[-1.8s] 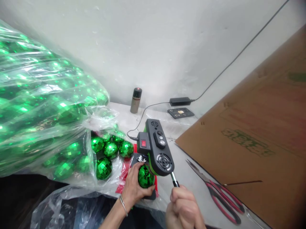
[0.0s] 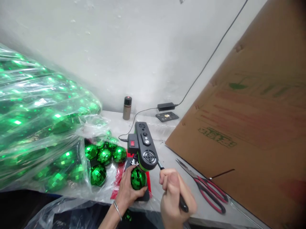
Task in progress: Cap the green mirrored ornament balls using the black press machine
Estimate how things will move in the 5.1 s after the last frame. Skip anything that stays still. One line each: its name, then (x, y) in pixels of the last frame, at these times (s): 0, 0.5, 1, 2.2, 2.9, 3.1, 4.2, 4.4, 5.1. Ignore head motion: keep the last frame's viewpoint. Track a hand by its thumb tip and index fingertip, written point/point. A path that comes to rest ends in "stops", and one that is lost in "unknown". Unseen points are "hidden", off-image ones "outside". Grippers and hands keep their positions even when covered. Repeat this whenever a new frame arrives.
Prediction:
green mirrored ornament ball: (138, 179) (135, 222) hidden hidden hidden hidden hidden hidden hidden
green mirrored ornament ball: (120, 155) (120, 155) (121, 153) (133, 173) (123, 173) (127, 174) (138, 181) stops
black-handled press lever: (172, 186) (168, 189) (168, 188) (172, 188) (171, 189) (170, 189) (172, 189) (172, 190) (168, 194)
left hand: (142, 185)/(136, 165) (125, 187)/(122, 171) (126, 152)/(117, 144) (136, 181)/(125, 167) (122, 172)/(115, 164) (130, 177)/(121, 165) (143, 185)/(133, 170) stops
right hand: (170, 174)/(162, 192) (164, 181)/(158, 196) (166, 180)/(160, 196) (166, 176)/(161, 192) (166, 178)/(161, 194) (166, 178)/(161, 193) (166, 177)/(161, 192) (166, 180)/(160, 194) (166, 190)/(157, 201)

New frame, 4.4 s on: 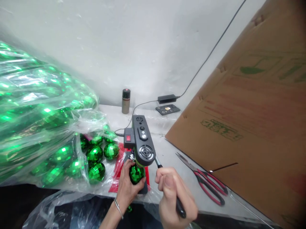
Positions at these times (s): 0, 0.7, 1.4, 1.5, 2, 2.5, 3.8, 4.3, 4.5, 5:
green mirrored ornament ball: (111, 151) (111, 151) (111, 151) (111, 151) (111, 151) (111, 151) (115, 150) (118, 150) (116, 153) (126, 169)
black-handled press lever: (170, 186) (165, 189) (164, 189) (164, 189) (163, 189) (159, 188) (164, 186) (164, 186) (166, 186) (168, 184)
left hand: (140, 176)/(133, 163) (140, 178)/(134, 164) (141, 177)/(134, 164) (141, 178)/(134, 164) (141, 177)/(134, 163) (141, 178)/(135, 164) (119, 149)/(114, 142) (122, 149)/(115, 142) (116, 149)/(114, 143) (128, 168)/(122, 157)
right hand: (163, 176)/(155, 191) (163, 186)/(153, 197) (164, 186)/(152, 196) (165, 186)/(153, 197) (166, 186)/(154, 199) (162, 190)/(149, 200) (162, 178)/(154, 193) (161, 178)/(154, 192) (162, 176)/(156, 193) (164, 171)/(156, 189)

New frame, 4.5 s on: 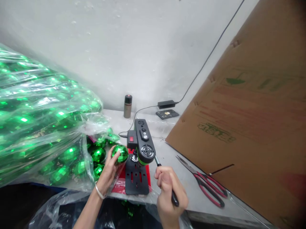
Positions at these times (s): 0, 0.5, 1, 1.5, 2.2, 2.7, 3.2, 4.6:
green mirrored ornament ball: (120, 154) (129, 169) (139, 173) stops
left hand: (120, 150)/(117, 145) (131, 170)/(124, 159) (142, 180)/(135, 163) stops
right hand: (163, 172)/(158, 187) (164, 166)/(158, 183) (164, 168)/(158, 184) (164, 179)/(157, 192) (166, 178)/(158, 196) (166, 177)/(157, 195) (167, 180)/(156, 194) (164, 181)/(154, 195)

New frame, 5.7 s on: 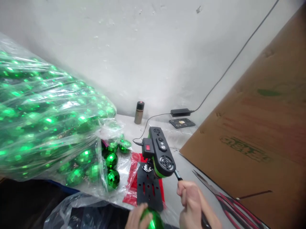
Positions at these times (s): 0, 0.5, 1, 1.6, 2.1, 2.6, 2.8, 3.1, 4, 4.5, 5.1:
green mirrored ornament ball: (111, 160) (110, 159) (120, 154) (145, 186) (147, 186) (137, 180) (138, 179) (146, 184) (151, 185) stops
left hand: (148, 217)/(148, 203) (110, 164)/(114, 152) (117, 148)/(120, 147) (148, 193)/(137, 171) (149, 197)/(142, 173) (137, 180)/(132, 171) (137, 177)/(133, 170) (148, 190)/(140, 171) (153, 195)/(146, 173) stops

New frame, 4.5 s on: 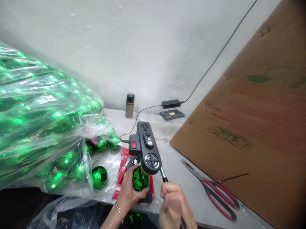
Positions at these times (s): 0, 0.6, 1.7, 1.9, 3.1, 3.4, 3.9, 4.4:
green mirrored ornament ball: (141, 179) (141, 179) (142, 179) (142, 179) (140, 178) (138, 213) hidden hidden
green mirrored ornament ball: (99, 177) (99, 177) (99, 177) (99, 177) (99, 177) (99, 177) (100, 176) (111, 173)
left hand: (144, 187)/(137, 166) (144, 187)/(137, 167) (146, 188)/(139, 167) (146, 189)/(139, 167) (144, 188)/(137, 166) (137, 216)/(137, 200) (103, 177)/(102, 162) (108, 166)/(112, 163)
right hand: (172, 194)/(161, 209) (172, 192)/(161, 211) (170, 194)/(161, 209) (170, 194)/(161, 208) (174, 181)/(167, 202) (171, 184)/(164, 202) (169, 184)/(162, 203) (169, 184)/(163, 202)

